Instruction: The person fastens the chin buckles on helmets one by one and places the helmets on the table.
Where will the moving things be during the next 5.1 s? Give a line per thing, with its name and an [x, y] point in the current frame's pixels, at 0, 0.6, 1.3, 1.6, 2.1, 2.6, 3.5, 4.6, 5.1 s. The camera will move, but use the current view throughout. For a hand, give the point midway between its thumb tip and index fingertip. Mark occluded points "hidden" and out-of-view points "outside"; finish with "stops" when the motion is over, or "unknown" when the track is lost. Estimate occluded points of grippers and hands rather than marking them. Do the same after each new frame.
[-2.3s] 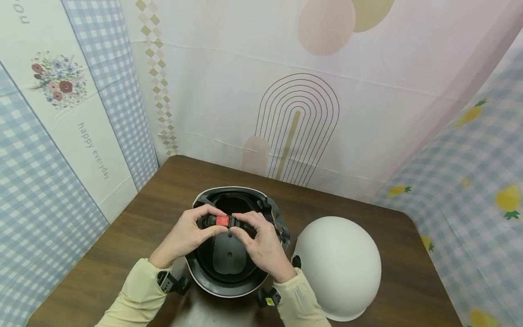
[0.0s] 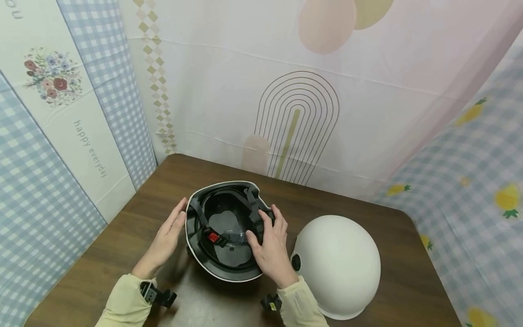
left hand: [188, 205] [194, 206] [197, 205] stops
right hand: [255, 220] [258, 220] [259, 218] [251, 214] [210, 236] [204, 241] [211, 235] [218, 225] [220, 221]

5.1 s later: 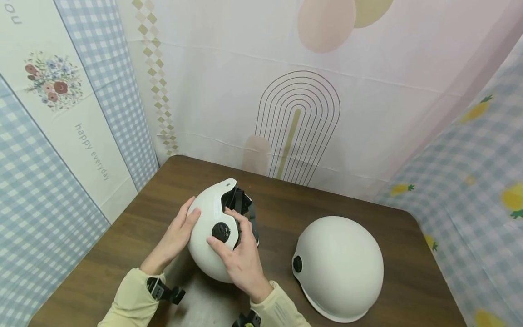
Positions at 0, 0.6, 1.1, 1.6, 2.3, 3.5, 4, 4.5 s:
white helmet with black chin strap: [222, 231] [220, 230] [218, 230] [219, 230] [224, 229] [232, 228] [237, 227] [242, 225]
right hand: [219, 223] [224, 219] [225, 220] [231, 221] [238, 221] [251, 217] [258, 216] [271, 213]

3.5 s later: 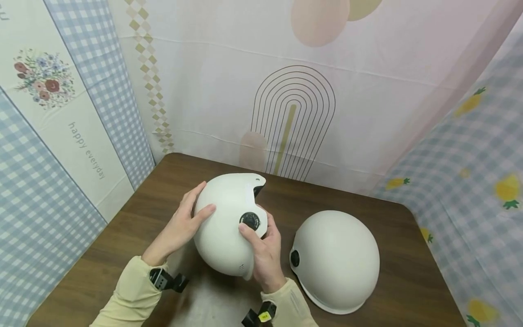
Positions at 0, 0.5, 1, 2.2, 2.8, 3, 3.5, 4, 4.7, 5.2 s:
white helmet with black chin strap: [230, 224] [234, 224] [240, 222] [239, 222] [239, 222] [238, 224] [236, 226] [237, 227] [241, 224] [244, 225]
left hand: [212, 193] [215, 191] [222, 189] [225, 188] [225, 190] [225, 191] [224, 194] [222, 195] [222, 195] [226, 198]
right hand: [248, 213] [255, 212] [268, 208] [264, 207] [260, 204] [255, 205] [249, 210] [244, 212] stops

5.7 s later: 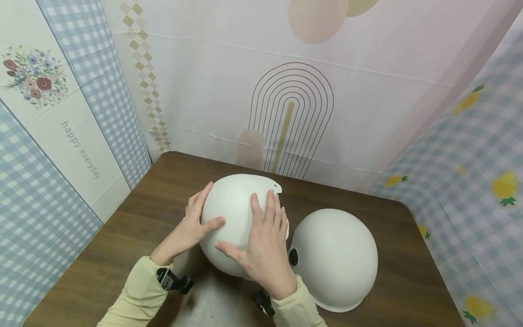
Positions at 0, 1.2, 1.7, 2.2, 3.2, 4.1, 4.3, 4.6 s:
white helmet with black chin strap: [242, 226] [240, 225] [234, 229] [229, 232] [232, 237] stops
right hand: [238, 219] [238, 218] [237, 221] [235, 222] [242, 216] [241, 211] stops

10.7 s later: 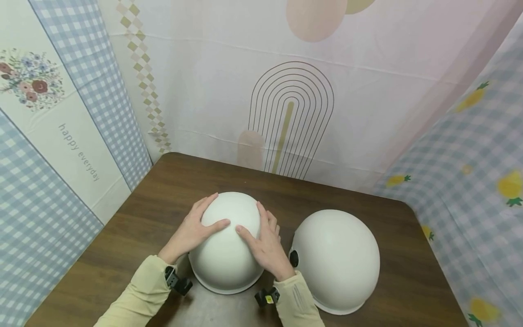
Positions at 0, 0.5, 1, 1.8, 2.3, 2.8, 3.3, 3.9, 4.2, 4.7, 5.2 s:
left hand: [225, 207] [224, 206] [222, 205] [220, 204] [220, 203] [221, 204] [228, 201] [269, 201] [287, 214] [309, 229] [319, 229]
right hand: [250, 213] [250, 215] [249, 215] [250, 216] [249, 216] [257, 219] [289, 215] [342, 219] [351, 224] [365, 228] [379, 239]

